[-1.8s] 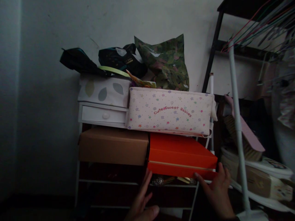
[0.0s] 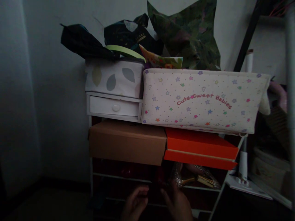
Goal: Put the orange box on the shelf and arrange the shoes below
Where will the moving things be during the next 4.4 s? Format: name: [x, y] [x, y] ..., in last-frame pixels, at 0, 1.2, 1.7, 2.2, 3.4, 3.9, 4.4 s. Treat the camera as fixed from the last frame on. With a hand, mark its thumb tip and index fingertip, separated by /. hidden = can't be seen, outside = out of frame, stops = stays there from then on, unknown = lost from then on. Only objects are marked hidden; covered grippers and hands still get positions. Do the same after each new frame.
glossy dark red shoe: [125, 171] [125, 171] [125, 171] [132, 168] [144, 172] stops
glossy dark red shoe: [160, 176] [158, 173] hidden hidden [156, 173] stops
left hand: [146, 196]/[148, 190] [156, 188]/[153, 171] [122, 177]/[116, 174] [134, 176]/[127, 165] [145, 180]/[140, 165] [141, 177]/[138, 164] [162, 195]/[164, 186]
right hand: [164, 189]/[167, 181] [163, 178]/[161, 163] [144, 190]/[139, 176] [136, 186]/[139, 165] [155, 178]/[160, 165] [171, 177]/[173, 166] [186, 188]/[180, 173]

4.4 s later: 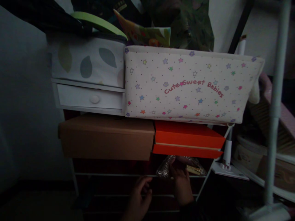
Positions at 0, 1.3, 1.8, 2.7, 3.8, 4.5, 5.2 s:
glittery gold high heel: [165, 168] [166, 163] [160, 161] [158, 162] stops
glittery gold high heel: [194, 166] [194, 166] [194, 166] [193, 167] [172, 163] [169, 162] [169, 163]
left hand: [150, 189]/[153, 179] [163, 196]/[161, 167] [157, 187]/[155, 167] [156, 184]/[158, 173] [169, 199]/[164, 170] [170, 200]/[167, 170] [160, 190]/[165, 188]
right hand: [175, 178]/[169, 165] [165, 170]/[171, 158] [159, 166]/[166, 156] [198, 169]/[190, 171] [172, 168]/[179, 160] [168, 169]/[174, 158] [174, 174]/[172, 173]

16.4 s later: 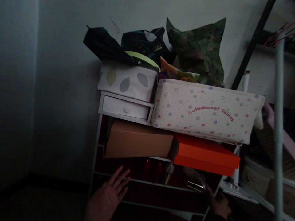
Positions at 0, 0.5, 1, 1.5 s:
glittery gold high heel: [169, 171] [170, 171] [170, 175] [177, 175]
left hand: [111, 184]/[121, 168] [117, 184]/[124, 169] [115, 180]/[125, 171] [147, 192]/[150, 171]
right hand: [208, 186]/[211, 186] [166, 172]/[173, 161] [174, 180]/[167, 169] [158, 174]/[157, 158]

